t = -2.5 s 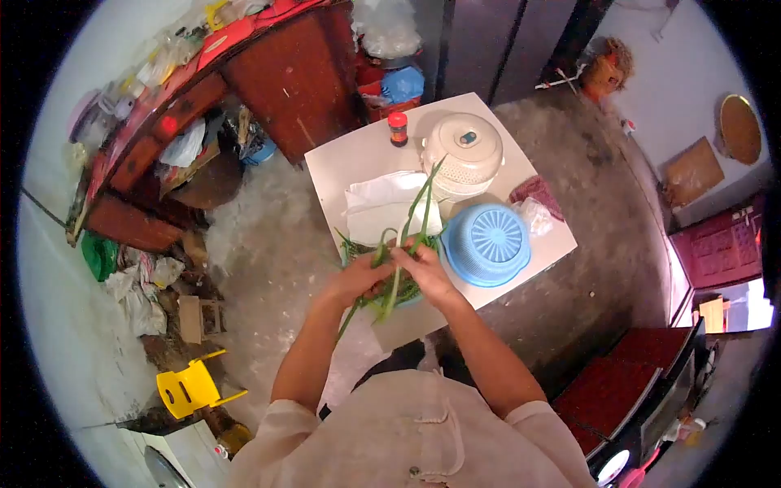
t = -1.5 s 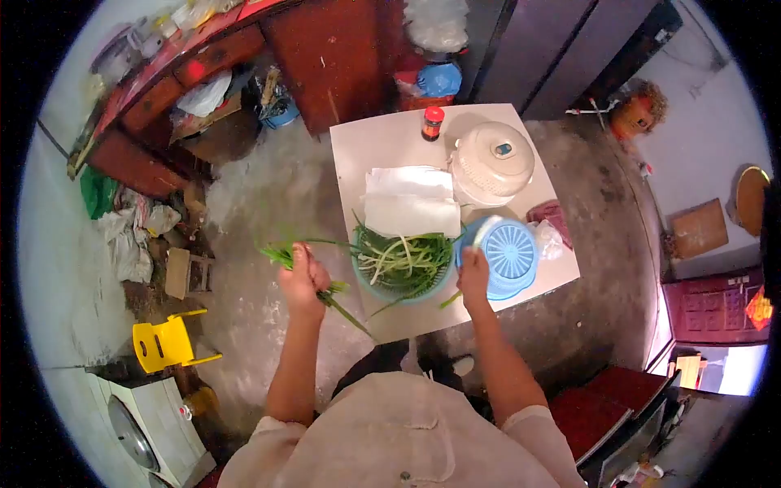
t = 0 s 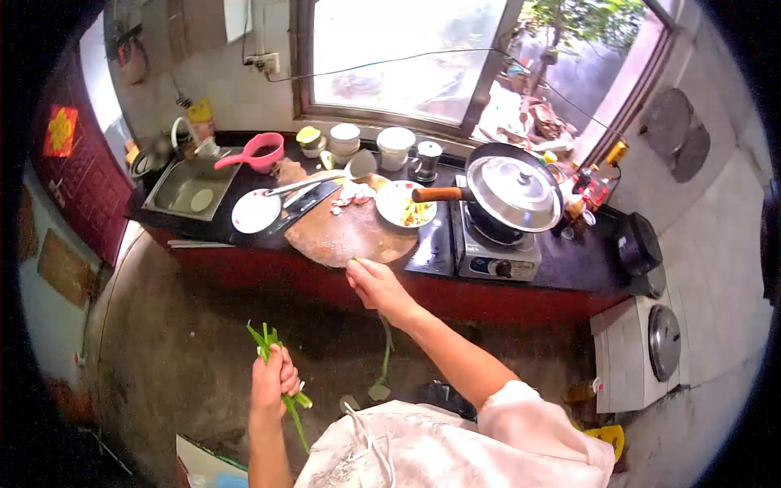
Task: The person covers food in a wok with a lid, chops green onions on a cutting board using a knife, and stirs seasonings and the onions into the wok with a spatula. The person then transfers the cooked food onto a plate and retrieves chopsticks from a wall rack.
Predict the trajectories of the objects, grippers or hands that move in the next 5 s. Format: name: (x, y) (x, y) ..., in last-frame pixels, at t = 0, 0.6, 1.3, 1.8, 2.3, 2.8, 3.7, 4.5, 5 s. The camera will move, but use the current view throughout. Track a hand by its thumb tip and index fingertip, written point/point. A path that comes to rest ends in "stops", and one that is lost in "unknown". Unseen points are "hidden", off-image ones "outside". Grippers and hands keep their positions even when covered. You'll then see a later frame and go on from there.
bunch of green onions: (279, 376) (345, 340) (339, 238) stops
round steel wok lid: (515, 192) (515, 192) (515, 192) (513, 188) (610, 187) (579, 272) stops
metal spatula: (336, 174) (336, 174) (336, 174) (336, 174) (336, 174) (336, 174) (336, 174) (342, 169) (474, 153)
left hand: (275, 344)/(285, 361) (343, 301)/(351, 312) (357, 240)/(351, 218) (364, 241)/(354, 215) (343, 214)/(326, 198) (403, 208)/(391, 189) (309, 219)/(305, 214) (291, 183)/(290, 171) (446, 139)/(451, 134)
right hand: (349, 264)/(353, 286) (345, 294)/(342, 294) (551, 212)/(550, 213) (520, 174)/(521, 166) (625, 193)/(627, 190) (591, 265)/(593, 261) (590, 278)/(602, 263) (419, 186)/(417, 175) (453, 147)/(446, 140)

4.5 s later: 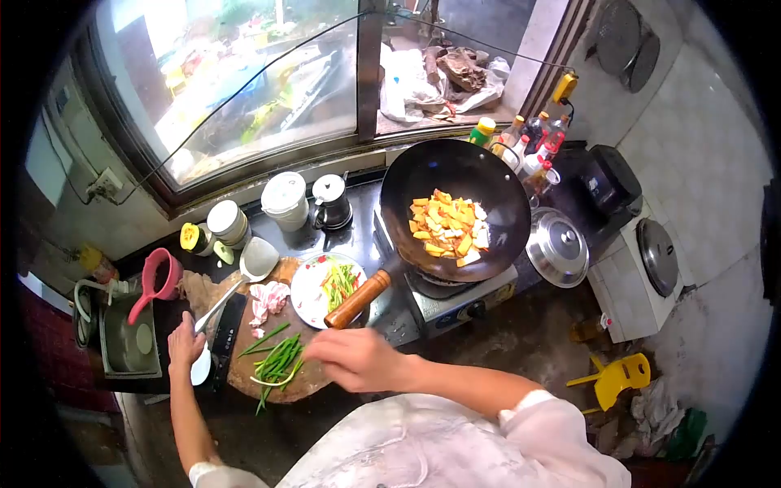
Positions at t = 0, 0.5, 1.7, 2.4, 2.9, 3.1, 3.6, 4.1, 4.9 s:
metal spatula: (237, 285) (382, 236) (466, 218) (462, 202) (449, 231) (464, 205) (470, 207) (406, 220) (461, 223)
left hand: (197, 335)/(188, 323) (325, 280)/(331, 256) (453, 239)/(454, 227) (447, 211)/(457, 201) (437, 247)/(437, 238) (444, 224)/(442, 219) (450, 211)/(454, 198) (393, 198)/(391, 192) (450, 239)/(449, 234)
right hand: (327, 363)/(313, 355) (343, 299)/(329, 259) (479, 279)/(462, 284) (492, 288)/(480, 294) (467, 293)/(455, 291) (481, 288)/(472, 285) (496, 292)/(489, 290) (481, 293)/(474, 293) (498, 295)/(490, 293)

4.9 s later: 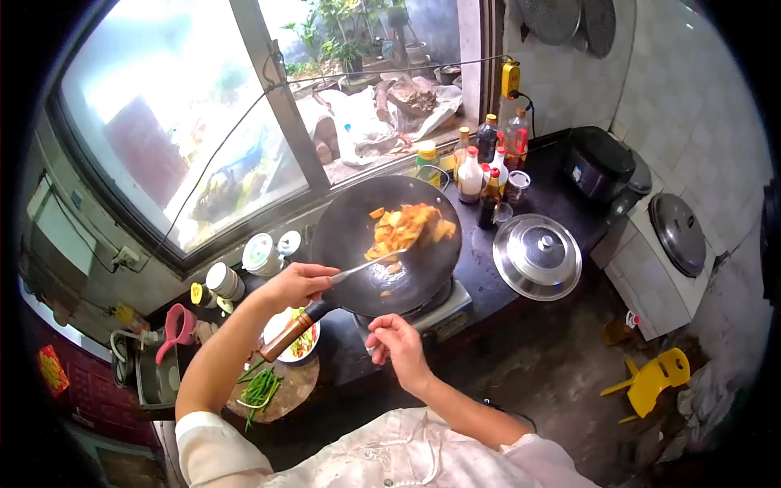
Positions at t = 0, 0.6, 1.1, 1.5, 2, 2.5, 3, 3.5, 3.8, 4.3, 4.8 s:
metal spatula: (376, 260) (369, 256) (394, 244) (363, 282) (396, 274) stops
black stove knob: (427, 340) (427, 340) (427, 340) (427, 340) (413, 351) (416, 352) (420, 348) stops
left hand: (330, 281)/(339, 276) (324, 279)/(330, 268) (355, 278)/(355, 265) (355, 335)/(349, 317) (345, 429)/(338, 420) (368, 478)/(359, 472) outside/(355, 484) (352, 487)/(342, 483) (311, 471)/(304, 467) (222, 406)/(211, 396) (227, 391)/(214, 377)
right hand: (378, 330)/(372, 329) (424, 328)/(417, 327) (422, 380)/(418, 381) (434, 353)/(445, 344) (427, 351)/(442, 349) (425, 349)/(442, 340) (426, 346)/(443, 339) (425, 346)/(440, 335) (442, 361)/(460, 354) (288, 419)/(270, 405) (262, 397)/(241, 369)

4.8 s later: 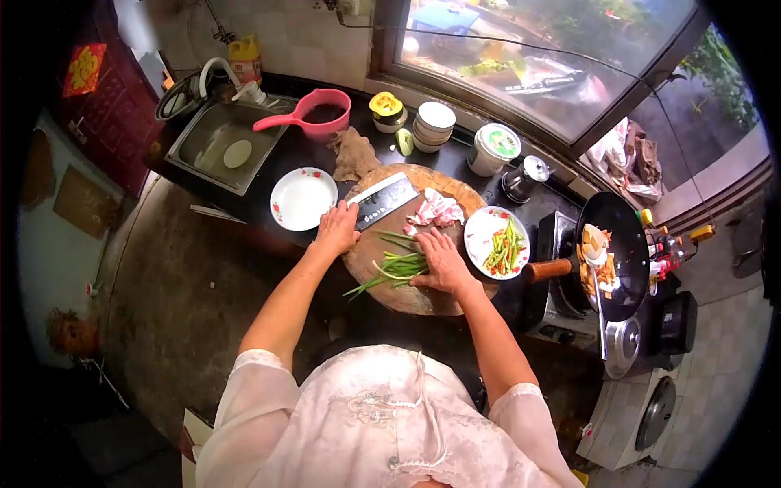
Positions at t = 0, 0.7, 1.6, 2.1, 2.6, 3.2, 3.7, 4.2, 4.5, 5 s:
bunch of green onions: (400, 267) (404, 265) (430, 274) (394, 251) (397, 260) (402, 262) (403, 262) (408, 263) stops
black cleaver: (383, 201) (390, 241) (410, 256) (360, 234) (364, 250) (395, 259) (403, 252) (407, 259) (405, 268) (412, 268)
left hand: (355, 236)/(354, 210) (367, 275)/(365, 261) (376, 295)/(369, 290) (337, 283)/(329, 283) (348, 290)/(340, 289) (369, 300)/(363, 296) (371, 291)/(365, 286) (377, 298)/(372, 294) (376, 307)/(370, 303) (380, 305)/(373, 301)
right hand: (414, 281)/(418, 236) (417, 282)/(424, 258) (446, 289)/(447, 283) (398, 264)/(409, 244) (379, 275)/(397, 240) (410, 276)/(410, 266) (414, 281)/(411, 270) (418, 286)/(417, 277) (421, 289)/(420, 281) (426, 293)/(424, 284)

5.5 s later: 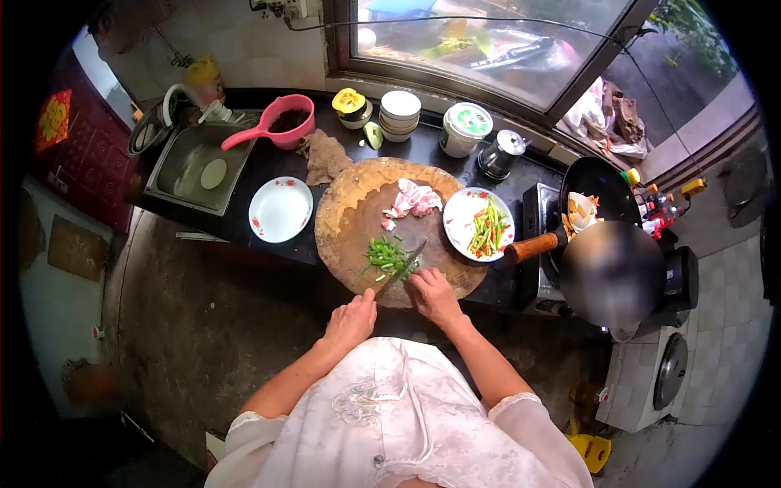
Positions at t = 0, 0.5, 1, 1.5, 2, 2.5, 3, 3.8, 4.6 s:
bunch of green onions: (397, 261) (423, 263) (354, 192) (360, 197) stops
metal spatula: (582, 217) (582, 217) (582, 217) (582, 217) (582, 217) (582, 217) (582, 217) (653, 255) (717, 281)
black cleaver: (404, 265) (368, 246) (323, 252) (330, 273) (372, 274) (524, 231) (585, 189) (339, 228) (355, 230)
left hand: (374, 305)/(367, 302) (347, 298)/(340, 297) (313, 306)/(307, 308) (322, 309)/(325, 310) (374, 309)/(375, 311) (513, 276)/(506, 274) (576, 239)/(571, 236) (368, 272)/(357, 261) (425, 279)/(417, 260)
right hand: (416, 289)/(413, 281) (430, 274)/(430, 259) (353, 198)/(355, 186) (386, 243)/(383, 230) (373, 256)/(381, 238) (553, 198)/(570, 186) (622, 208)/(622, 198) (608, 304)/(615, 290) (681, 283)/(682, 282)

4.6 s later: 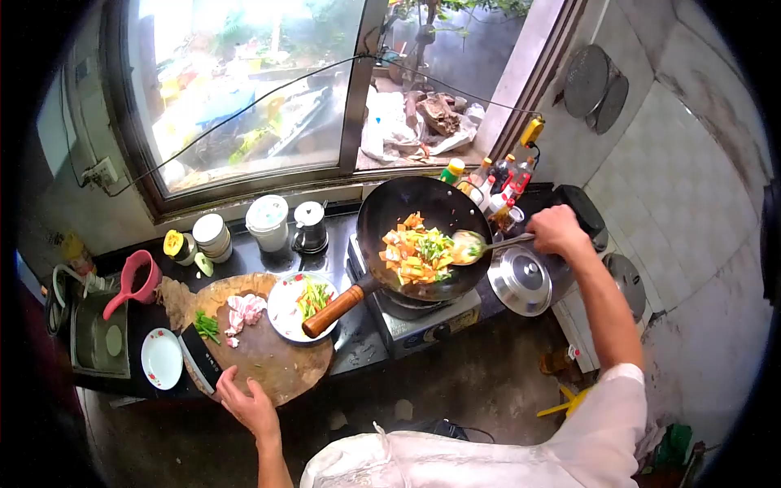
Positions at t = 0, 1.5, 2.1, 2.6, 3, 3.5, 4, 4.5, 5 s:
metal spatula: (493, 245) (449, 225) (447, 236) (433, 201) (456, 246) (460, 222) (464, 220) (433, 255) (463, 252)
left hand: (249, 382)/(234, 369) (325, 329)/(308, 311) stops
right hand: (537, 239)/(538, 236) (517, 222)/(514, 218) (506, 250)/(502, 239) (498, 222)/(493, 213) (544, 238)/(531, 232) (534, 238)/(526, 228) (529, 221)/(525, 213) (491, 269)/(485, 263) (558, 264)/(544, 253)

